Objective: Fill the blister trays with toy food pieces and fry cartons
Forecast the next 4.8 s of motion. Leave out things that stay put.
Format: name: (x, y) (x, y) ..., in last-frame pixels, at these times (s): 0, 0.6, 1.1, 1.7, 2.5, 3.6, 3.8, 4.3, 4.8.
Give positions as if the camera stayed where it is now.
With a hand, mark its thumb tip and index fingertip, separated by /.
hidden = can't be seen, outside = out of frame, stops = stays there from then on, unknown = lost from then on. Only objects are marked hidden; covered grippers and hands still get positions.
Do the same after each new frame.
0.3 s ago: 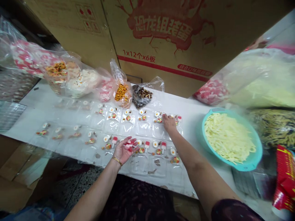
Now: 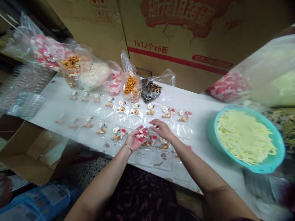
handful of red and white toy pieces: (142, 134) (133, 143) (132, 135) (124, 139) (117, 136) (109, 147) (99, 138) hidden hidden
red and white toy popsicle: hidden hidden hidden (142, 114) (141, 108) stops
red and white toy popsicle: hidden hidden hidden hidden hidden hidden hidden (125, 124) (126, 133)
left hand: (140, 132)/(143, 126) (131, 138)/(134, 133) (130, 131)/(133, 125) (123, 135)/(126, 131) (112, 129)/(120, 129) (105, 138)/(112, 136) (95, 128)/(104, 127) (86, 125)/(93, 127) (84, 131)/(89, 131)
right hand: (154, 125)/(150, 121) (160, 108)/(157, 108) (150, 118)/(147, 116) (140, 115)/(142, 115) (121, 133)/(119, 133) (117, 85)/(114, 80) (104, 102)/(102, 100) (117, 122)/(116, 122) (125, 109)/(126, 109)

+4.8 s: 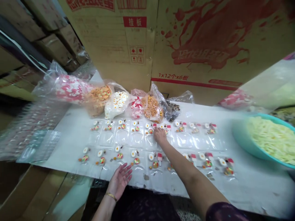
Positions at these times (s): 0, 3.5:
left hand: (123, 166)/(126, 163) (105, 152)/(108, 149)
right hand: (155, 131)/(154, 131) (138, 104)/(137, 101)

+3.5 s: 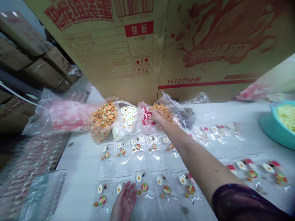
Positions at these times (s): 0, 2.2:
right hand: (149, 118)/(147, 114) (150, 108)/(149, 109)

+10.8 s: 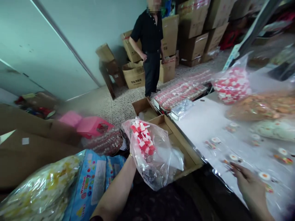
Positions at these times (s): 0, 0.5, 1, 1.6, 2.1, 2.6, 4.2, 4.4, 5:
small clear bag of red and white toy pieces: hidden (108, 130) (119, 140) (117, 131) (105, 127) (120, 118) (100, 107) (90, 107) (81, 109)
right hand: (233, 167)/(229, 163) (120, 125)/(120, 115) (131, 127)/(131, 128) unknown

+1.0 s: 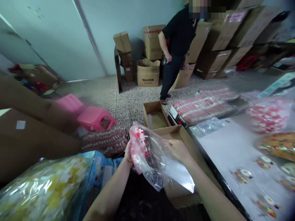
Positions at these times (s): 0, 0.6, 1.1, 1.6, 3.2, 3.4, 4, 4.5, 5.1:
small clear bag of red and white toy pieces: (144, 150) (135, 136) (124, 128) (138, 119) (113, 99) (103, 97) (91, 97) (90, 101) (93, 98)
left hand: (134, 141)/(144, 141) (130, 133)/(134, 134) unknown

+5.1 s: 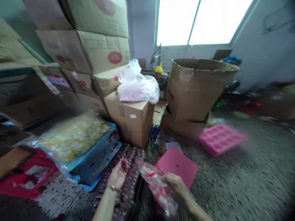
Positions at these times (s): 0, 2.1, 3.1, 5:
small clear bag of red and white toy pieces: (158, 187) (109, 87) hidden (44, 97)
left hand: (119, 162)/(122, 159) outside outside outside
right hand: (165, 179)/(164, 184) (114, 85)/(114, 84) (92, 130)/(95, 127) outside

